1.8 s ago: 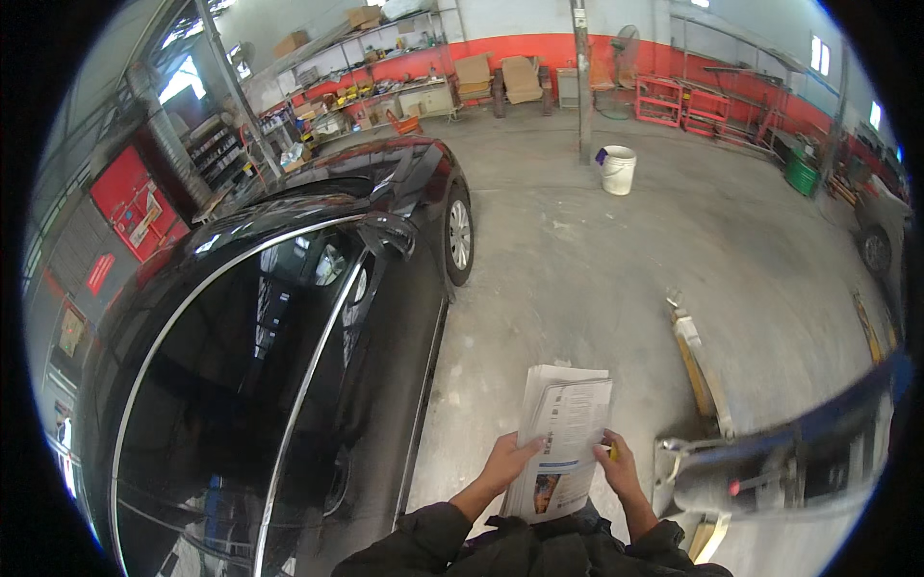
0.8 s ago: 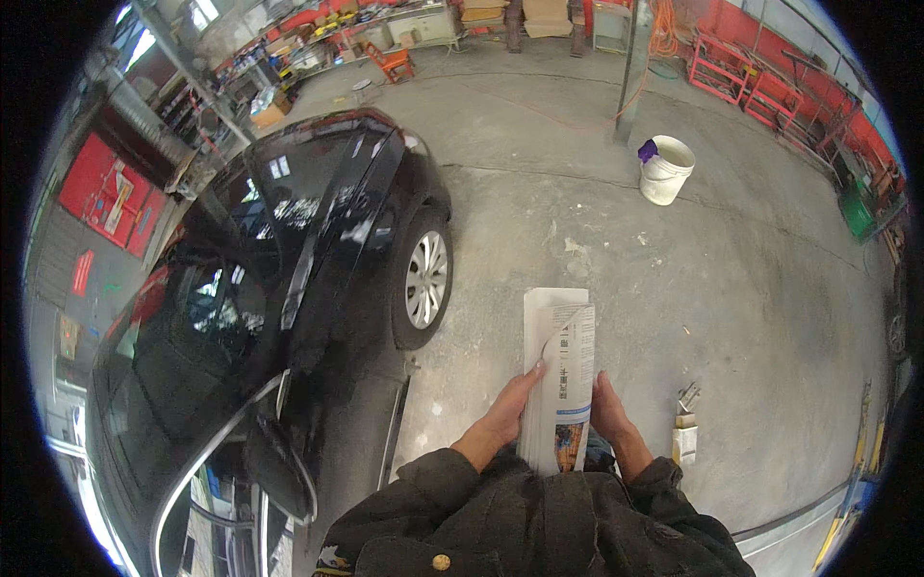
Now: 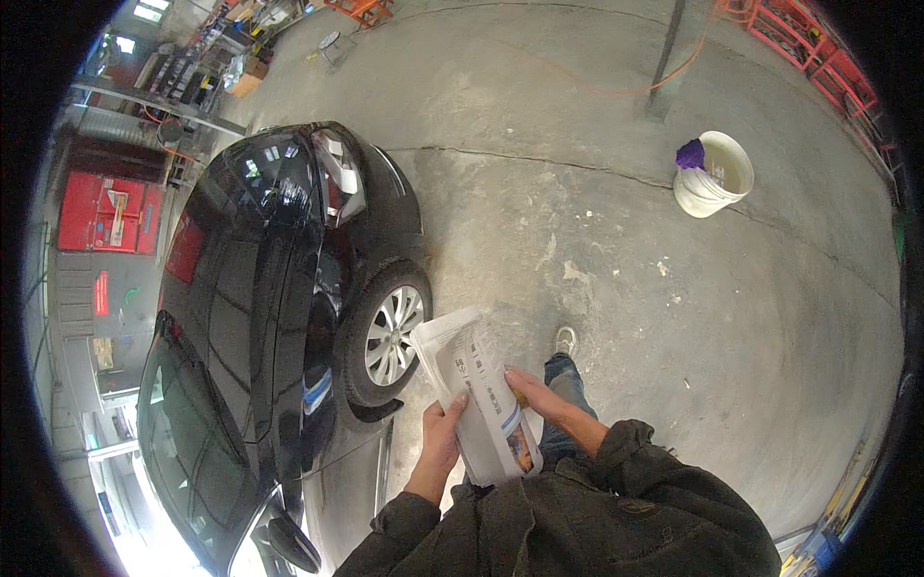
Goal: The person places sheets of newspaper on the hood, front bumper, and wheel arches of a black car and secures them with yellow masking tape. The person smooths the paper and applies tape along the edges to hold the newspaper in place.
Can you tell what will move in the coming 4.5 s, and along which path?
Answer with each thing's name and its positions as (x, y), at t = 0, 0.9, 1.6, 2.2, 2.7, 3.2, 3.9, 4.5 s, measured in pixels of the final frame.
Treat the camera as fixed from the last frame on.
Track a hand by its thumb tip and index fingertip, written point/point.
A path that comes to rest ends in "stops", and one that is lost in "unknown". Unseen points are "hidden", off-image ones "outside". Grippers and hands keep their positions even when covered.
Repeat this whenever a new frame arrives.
folded newspaper stack: (479, 395) (510, 348) (395, 366) (210, 411) (210, 428) stops
yellow masking tape roll: (521, 398) (543, 331) hidden hidden hidden (283, 306) (282, 288) (206, 292)
newspaper sheet: hidden hidden (427, 306) (280, 271) (295, 318) (269, 342) (295, 333) (261, 442)
left hand: (461, 397)/(467, 391) (521, 359)/(512, 356) (379, 384)/(382, 377) (216, 440)/(215, 437) (265, 392)/(249, 364) (300, 345)/(253, 323) (316, 382)/(324, 384) (267, 499)/(252, 493)
right hand: (503, 373)/(495, 368) (516, 364)/(520, 334) (439, 260)/(437, 269) (259, 242)/(280, 235) (277, 296)/(295, 300) (262, 296)/(271, 306) (278, 306)/(288, 301) (249, 338)/(215, 328)

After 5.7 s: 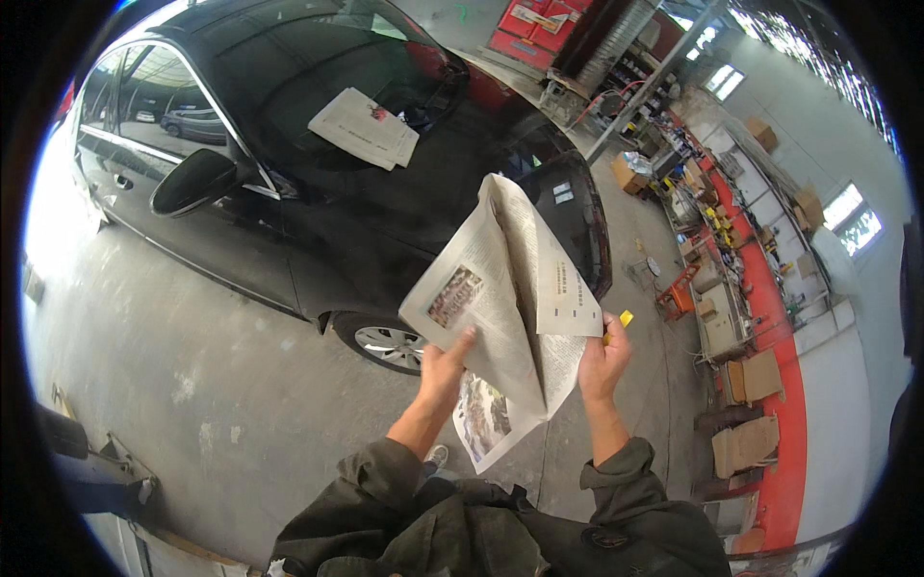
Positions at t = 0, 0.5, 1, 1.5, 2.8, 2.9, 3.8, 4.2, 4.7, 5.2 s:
yellow masking tape roll: (619, 323) (544, 340) (512, 372) (508, 466) (538, 539) (537, 539) (527, 539) (555, 538) (602, 528) (625, 520)
newspaper sheet: (505, 317) (508, 312) (510, 350) (517, 466) (542, 534) (541, 534) (518, 529) (554, 514) (590, 541) (586, 539)
left hand: (471, 330)/(467, 322) (472, 357)/(475, 342) (456, 396)/(462, 368) (476, 497)/(468, 479) (532, 566)/(523, 554) (530, 567)/(521, 556) (471, 559)/(467, 559) (513, 544)/(513, 545) (571, 538)/(569, 540) (579, 526)/(573, 524)
right hand: (590, 322)/(590, 318) (501, 363)/(508, 348) (477, 393)/(474, 385) (494, 492)/(491, 489) (542, 560)/(530, 554) (541, 562)/(529, 556) (516, 553)/(511, 548) (551, 551)/(543, 540) (590, 542)/(583, 535) (611, 526)/(602, 522)

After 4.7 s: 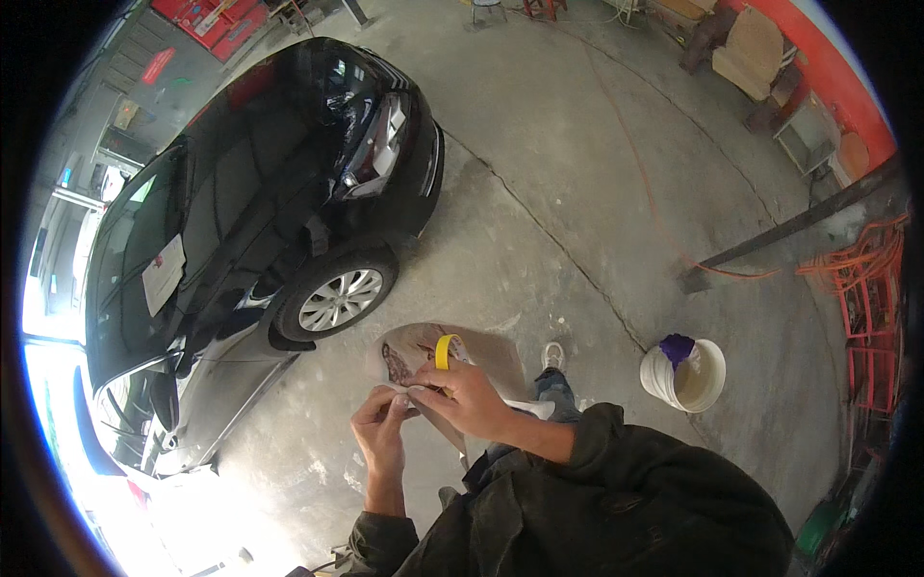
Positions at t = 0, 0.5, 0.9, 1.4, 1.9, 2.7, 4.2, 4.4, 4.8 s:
yellow masking tape roll: (450, 353) (496, 310) (442, 323) (437, 333) (472, 364) hidden hidden hidden (639, 243)
newspaper sheet: (455, 378) (431, 384) (419, 369) (412, 379) (408, 391) (451, 357) (587, 245) (592, 242) (577, 237)
left hand: (401, 396)/(407, 398) (389, 379)/(392, 377) (407, 362)/(410, 357) (410, 369)/(409, 358) (405, 379)/(401, 377) (474, 415)/(448, 382) (589, 295)/(567, 274) (561, 340)/(549, 320) (472, 361)/(470, 348)
right hand: (415, 393)/(414, 384) (457, 344)/(458, 340) (412, 361)/(413, 354) (412, 365)/(415, 356) (442, 409)/(452, 382) (465, 406)/(480, 411) (611, 290)/(617, 272) (603, 268)/(614, 253) (632, 209)/(635, 219)

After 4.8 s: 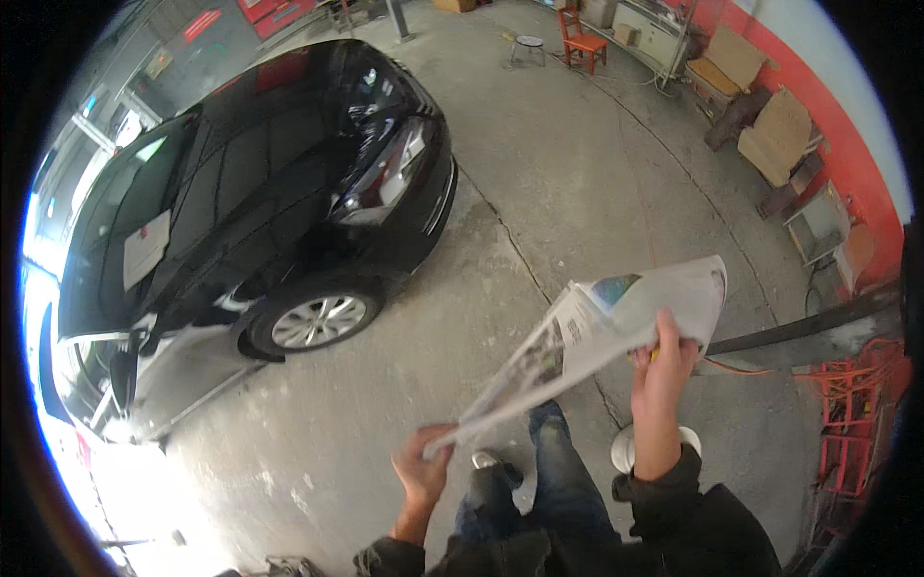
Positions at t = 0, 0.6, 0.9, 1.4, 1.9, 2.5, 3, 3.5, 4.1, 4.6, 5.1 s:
yellow masking tape roll: (657, 353) (450, 544) (418, 544) (430, 499) (432, 494) (425, 513) (426, 512) (426, 516) (432, 505) (426, 506) (416, 517)
newspaper sheet: (592, 335) (380, 502) (338, 517) (350, 495) (376, 487) (383, 482) (384, 478) (388, 480) (397, 489) (390, 510) (378, 508)
left hand: (449, 440)/(450, 427) (397, 514)/(380, 507) (375, 529)/(349, 525) (388, 529)/(364, 521) (397, 523)/(373, 517) (385, 525)/(370, 518) (384, 528)/(369, 518) (388, 528)/(369, 520) (402, 531)/(384, 522) (393, 551)/(408, 527) (413, 555)/(391, 516)
right hand: (659, 317)/(658, 327) (409, 511)/(423, 522) (384, 540)/(393, 534) (397, 538)/(404, 521) (397, 538)/(405, 521) (401, 508)/(407, 524) (398, 501)/(407, 519) (399, 507)/(407, 524) (403, 506)/(406, 519) (396, 525)/(401, 523) (389, 519)/(393, 522)

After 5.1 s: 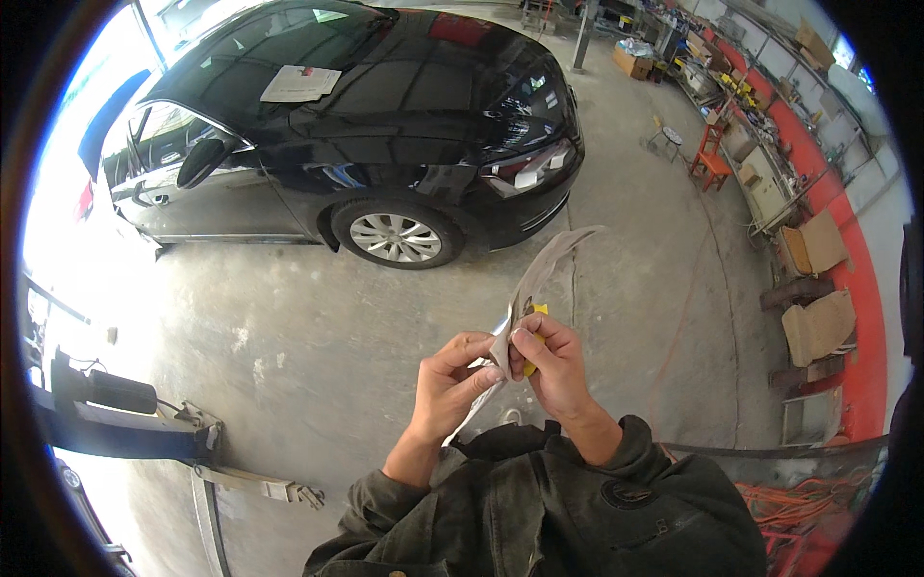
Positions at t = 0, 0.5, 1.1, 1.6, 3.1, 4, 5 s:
yellow masking tape roll: (536, 338) (532, 331) hidden hidden hidden (186, 118) (200, 116)
newspaper sheet: (508, 325) (508, 313) (361, 304) (269, 291) hidden (158, 223) (171, 248)
large newspaper sheet: hidden hidden (514, 279) (553, 209) (311, 56) (308, 70) (308, 70)
left hand: (500, 375)/(502, 341) (490, 354)/(492, 344) (246, 353)/(253, 343) (150, 394)/(154, 392) unknown
right hand: (517, 331)/(510, 340) (497, 342)/(500, 340) (625, 266)/(613, 265) (692, 110)/(682, 110) (263, 65)/(265, 69) (183, 164)/(169, 146) (195, 171)/(180, 153)

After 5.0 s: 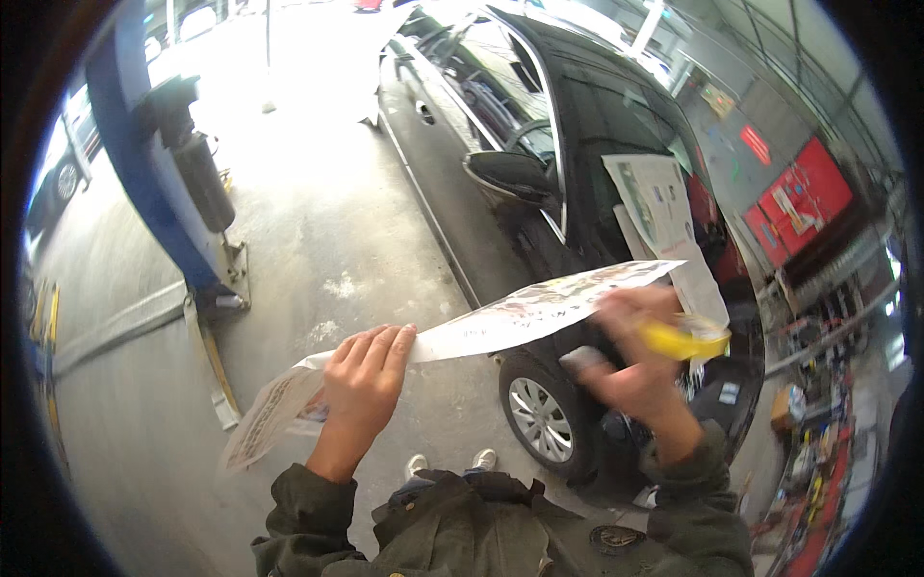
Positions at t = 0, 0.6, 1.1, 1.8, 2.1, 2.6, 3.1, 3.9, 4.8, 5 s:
yellow masking tape roll: (683, 338) (572, 361) (616, 408) (697, 274) (710, 244) (722, 211) (679, 243) (601, 457) (654, 488) (654, 490)
newspaper sheet: (433, 342) (470, 364) (482, 376) (373, 342) (330, 349) (416, 332) (557, 307) (543, 416) (585, 406) (587, 401)
newspaper sheet: hidden hidden hidden (614, 434) (717, 434) (735, 247) (682, 243) (666, 253) stops
left hand: (397, 352)/(404, 327) (437, 368)/(450, 345) (427, 362)/(435, 352) (272, 260)/(270, 256) (207, 268)/(199, 258) (346, 256)/(343, 253) (524, 284)/(528, 272) (499, 362)/(507, 361) (594, 343)/(598, 341) (589, 354)/(602, 354)
right hand: (585, 351)/(605, 304) (492, 385)/(494, 370) (561, 414)/(563, 395) (724, 400)/(716, 405) (815, 404)/(823, 413) (709, 213)/(711, 211) (649, 245)/(658, 233) (547, 454)/(574, 430) (643, 463)/(641, 470) (642, 464)/(645, 470)

